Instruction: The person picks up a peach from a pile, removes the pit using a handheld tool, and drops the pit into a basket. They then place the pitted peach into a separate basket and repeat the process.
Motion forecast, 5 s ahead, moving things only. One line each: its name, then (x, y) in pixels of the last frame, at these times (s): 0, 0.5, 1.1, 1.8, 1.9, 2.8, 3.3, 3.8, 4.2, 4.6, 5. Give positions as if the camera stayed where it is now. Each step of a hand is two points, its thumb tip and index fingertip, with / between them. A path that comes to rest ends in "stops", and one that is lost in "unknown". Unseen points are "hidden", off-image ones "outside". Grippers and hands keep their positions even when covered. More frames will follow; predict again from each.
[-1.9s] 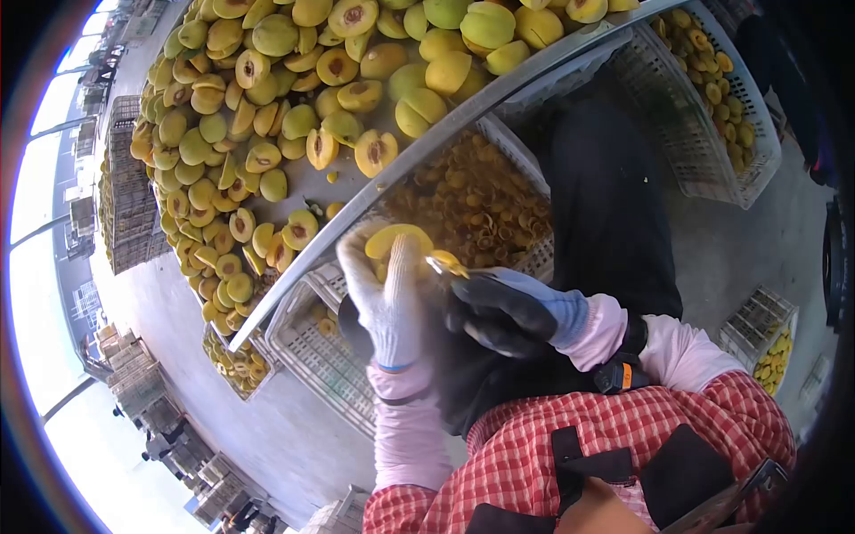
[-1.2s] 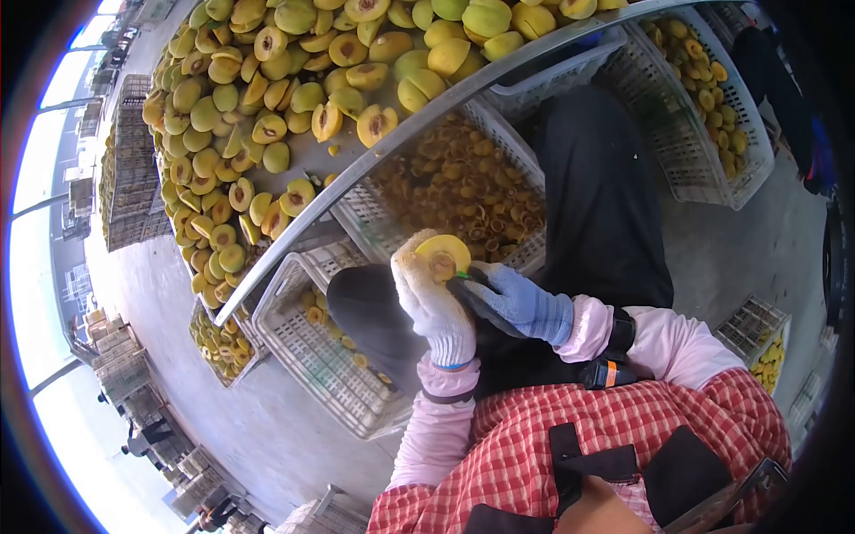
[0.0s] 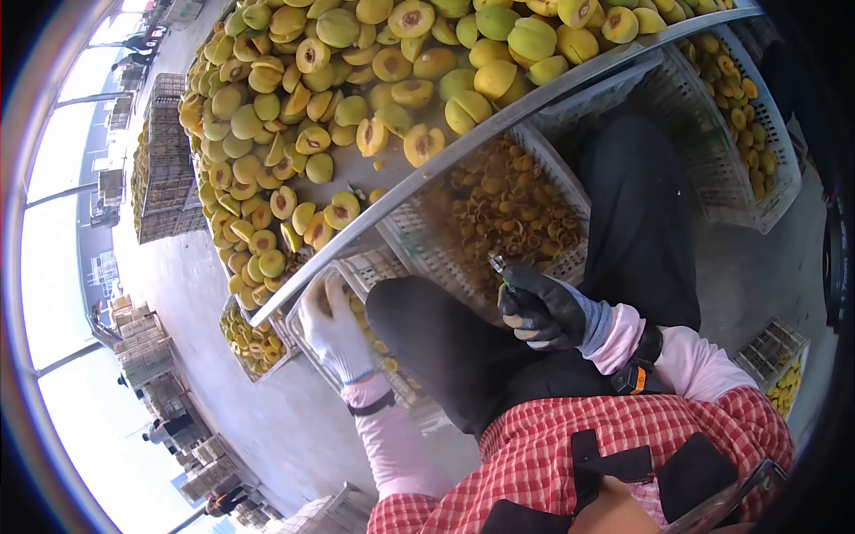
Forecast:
green-handled pitting tool: (506, 278) (504, 246) (501, 291) (510, 299) (509, 293) (514, 311) (522, 294) (495, 279) (488, 258) (485, 285) (489, 299)
peach half: (342, 210) (397, 217) (478, 273) (489, 283) (492, 281) (505, 286) (480, 283) hidden hidden hidden hidden
peach half: (318, 230) (318, 230) (318, 230) (318, 230) (318, 230) (318, 230) (318, 230) (318, 230) (321, 212) (469, 273) (474, 300)
left hand: (334, 285)/(316, 281) (395, 205)/(382, 200) (447, 268)/(464, 253) (462, 278)/(478, 260) (472, 270)/(490, 261) (484, 272)/(512, 263) (455, 266)/(487, 264) (312, 241)/(294, 245) (338, 204)/(311, 202) (445, 269)/(470, 262) (450, 307)/(469, 281)
right hand: (514, 268)/(513, 310) (500, 256)/(489, 271) (497, 312)/(490, 284) (508, 311)/(496, 311) (503, 304)/(494, 320) (520, 297)/(533, 331) (530, 279)/(545, 321) (505, 274)/(500, 312) (499, 266)/(488, 284) (475, 301)/(464, 297) (481, 319)/(467, 304)

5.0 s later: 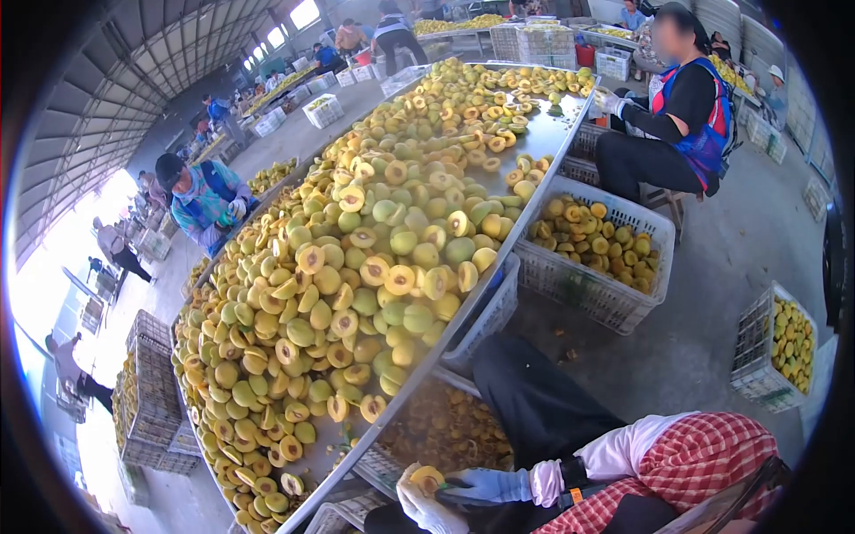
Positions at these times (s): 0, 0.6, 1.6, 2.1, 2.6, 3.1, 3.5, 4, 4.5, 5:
green-handled pitting tool: (448, 486) (454, 480) (439, 477) (422, 453) (441, 464) (447, 485) (446, 482) (452, 470) (441, 474) (443, 478)
peach half: (291, 483) (291, 483) (291, 483) (386, 461) (417, 481) (430, 479) (433, 471) (433, 485) hidden hidden
left hand: (408, 484)/(418, 470) (406, 481)/(415, 463) (301, 501)/(299, 503) (394, 467)/(378, 446) (408, 478)/(415, 469) (413, 483)/(420, 470) (415, 465)/(427, 458) (411, 480)/(432, 472) (333, 467)/(325, 471) (338, 425)/(315, 429)
right hand: (445, 499)/(435, 495) (454, 488)/(446, 480) (445, 471)/(451, 492) (418, 460)/(426, 472) (440, 474)/(439, 470) (445, 492)/(441, 491) (449, 474)/(458, 501) (456, 459)/(467, 476) (447, 465)/(453, 488) (483, 438)/(468, 440)

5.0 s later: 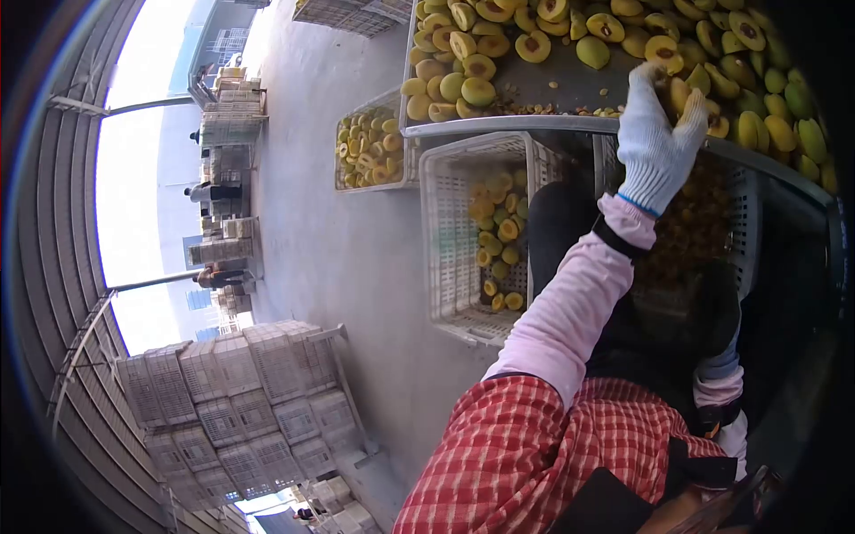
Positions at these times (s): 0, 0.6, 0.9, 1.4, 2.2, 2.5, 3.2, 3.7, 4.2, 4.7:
green-handled pitting tool: (694, 285) (688, 291) (690, 308) (719, 301) (730, 251) (714, 266) (696, 301) (706, 280) (709, 245) (702, 251)
peach half: (681, 96) (673, 266) (685, 280) (604, 238) hidden hidden hidden hidden hidden hidden
peach half: (592, 52) (592, 52) (592, 52) (592, 52) (624, 91) (708, 235) (694, 272) hidden hidden hidden
peach half: (533, 47) (533, 47) (533, 47) (533, 47) (533, 47) (533, 47) (533, 47) (533, 47) (574, 53) (673, 249)
left hand: (693, 101)/(654, 69) (667, 251)/(681, 243) (689, 267)/(693, 266) (588, 227)/(609, 223) (644, 105)/(627, 72) (720, 239)/(723, 213) (702, 258)/(706, 255) (534, 186)/(517, 180) (592, 71)/(576, 46) (664, 225)/(679, 215)
right hand: (723, 283)/(715, 262) (678, 304)/(677, 286) (685, 316)/(667, 330) (724, 296)/(717, 328) (733, 259)/(710, 276) (710, 280)/(711, 251) (700, 306)/(680, 333) (713, 284)/(692, 301) (713, 253)/(695, 260) (687, 269)/(698, 254)

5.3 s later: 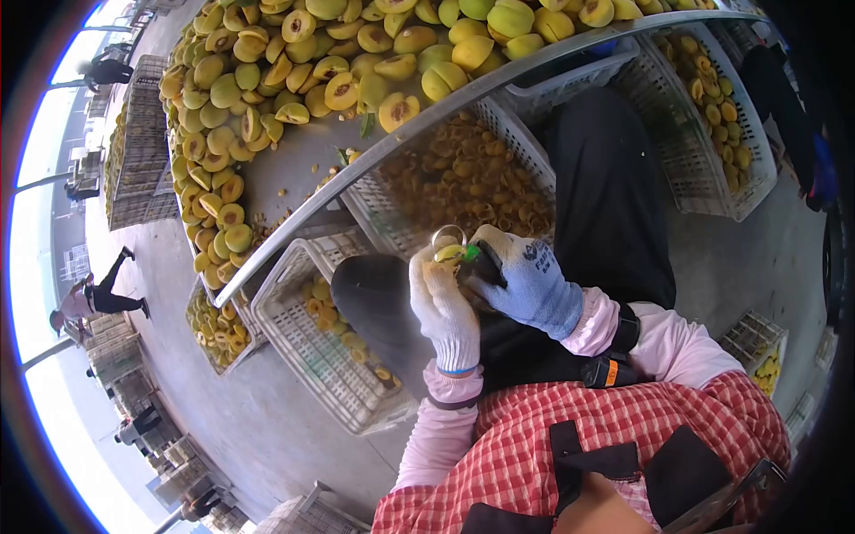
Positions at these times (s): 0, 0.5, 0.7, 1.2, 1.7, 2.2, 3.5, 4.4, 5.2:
green-handled pitting tool: (469, 251) (476, 273) (484, 268) (487, 268) (484, 269) (493, 242) (560, 14) (566, 152) (501, 263)
peach half: (449, 258) (454, 258) (458, 256) (466, 252) (472, 247) (350, 304) hidden hidden hidden
peach half: hidden hidden hidden hidden hidden hidden outside (561, 194) (474, 243)
left hand: (426, 261)/(445, 243) (412, 257)/(447, 231) (413, 256)/(447, 229) (444, 234)/(468, 240) (451, 231)/(472, 234) (337, 293)/(349, 288) outside (576, 229)/(551, 142) (446, 247)/(447, 223)
right hand: (466, 281)/(473, 251) (474, 294)/(481, 263) (483, 285)/(484, 261) (486, 282)/(475, 281) (487, 264)/(490, 311) (502, 231)/(505, 267) (564, 15)/(545, 48) (560, 192)/(539, 173) (499, 280)/(500, 261)

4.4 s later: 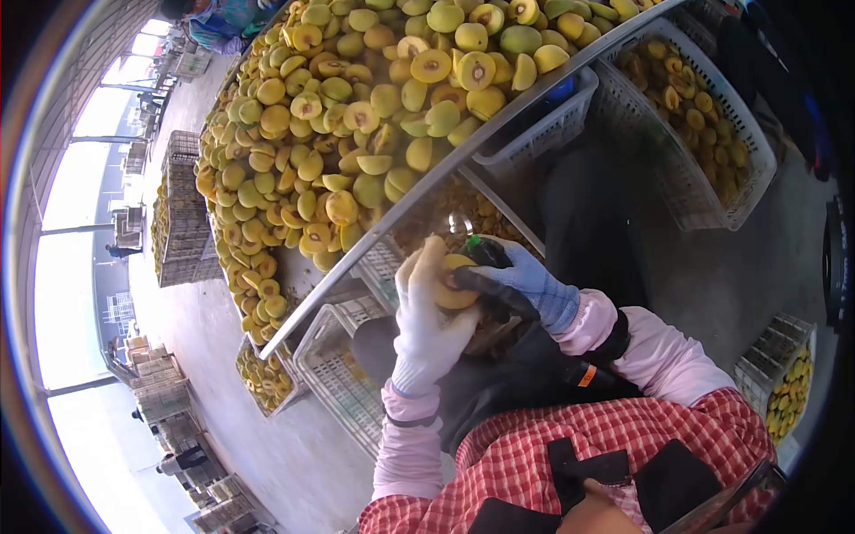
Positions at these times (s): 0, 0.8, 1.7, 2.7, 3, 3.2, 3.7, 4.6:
green-handled pitting tool: (470, 240) (437, 328) (448, 336) (437, 353) (442, 324) (439, 325) (439, 286) (416, 325)
peach half: (454, 280) (421, 314) (419, 328) (424, 336) (342, 358) hidden hidden hidden
peach half: (317, 238) (317, 238) (317, 238) (317, 238) (317, 238) (317, 238) (308, 237) (411, 310)
left hand: (477, 303)/(439, 245) (398, 319)/(404, 300) (391, 328)/(408, 312) (399, 324)/(431, 322) (324, 362)/(329, 347) (337, 367)/(327, 369) (312, 234)/(294, 231) (379, 310)/(388, 292)
right hand: (461, 276)/(454, 260) (433, 341)/(439, 326) (441, 350)/(436, 340) (444, 342)/(456, 372) (451, 320)/(445, 347) (448, 315)/(448, 345) (442, 285)/(442, 314) (414, 336)/(415, 332)

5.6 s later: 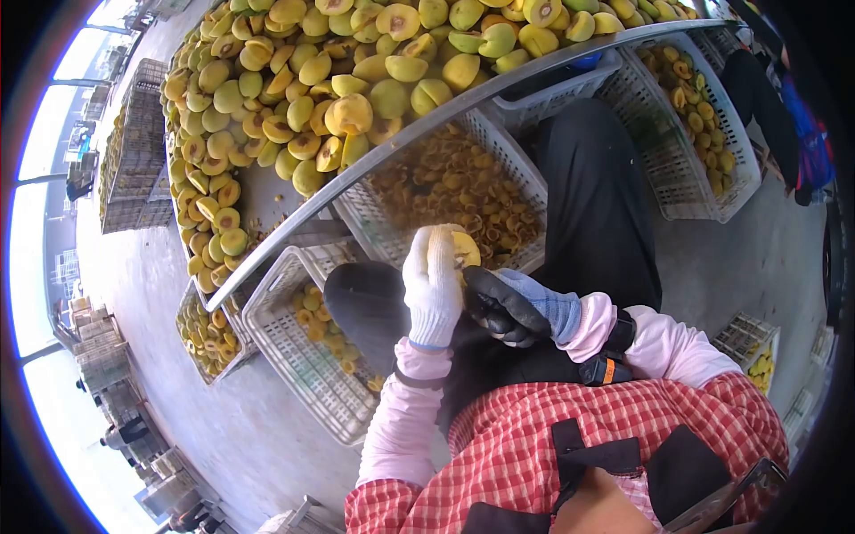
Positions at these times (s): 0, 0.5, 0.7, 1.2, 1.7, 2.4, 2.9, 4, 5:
green-handled pitting tool: (465, 272) (478, 250) (461, 267) (460, 234) (451, 227) (462, 259) (462, 269) (458, 224) (448, 250)
peach half: (461, 251) (440, 277) (367, 307) hidden hidden hidden hidden hidden hidden
peach half: (309, 178) (309, 178) (309, 178) (305, 173) (418, 216) (437, 245) (454, 244) hidden hidden
peach half: (330, 154) (330, 154) (330, 154) (330, 154) (330, 154) (330, 154) (330, 154) (324, 144) (424, 242)
left hand: (441, 234)/(457, 233) (406, 254)/(449, 242) (330, 304)/(359, 280) (319, 176)/(287, 169) (392, 207)/(414, 184) (407, 246)/(424, 227) (439, 230)/(457, 217) (341, 143)/(314, 126) (393, 234)/(410, 216)
right hand: (472, 267)/(481, 314) (485, 237)/(494, 282) (472, 253)/(477, 294) (467, 230)/(471, 275) (448, 233)/(437, 239) (459, 272)/(447, 257) (471, 271)/(469, 314) (470, 226)/(466, 267) (443, 267)/(437, 248)

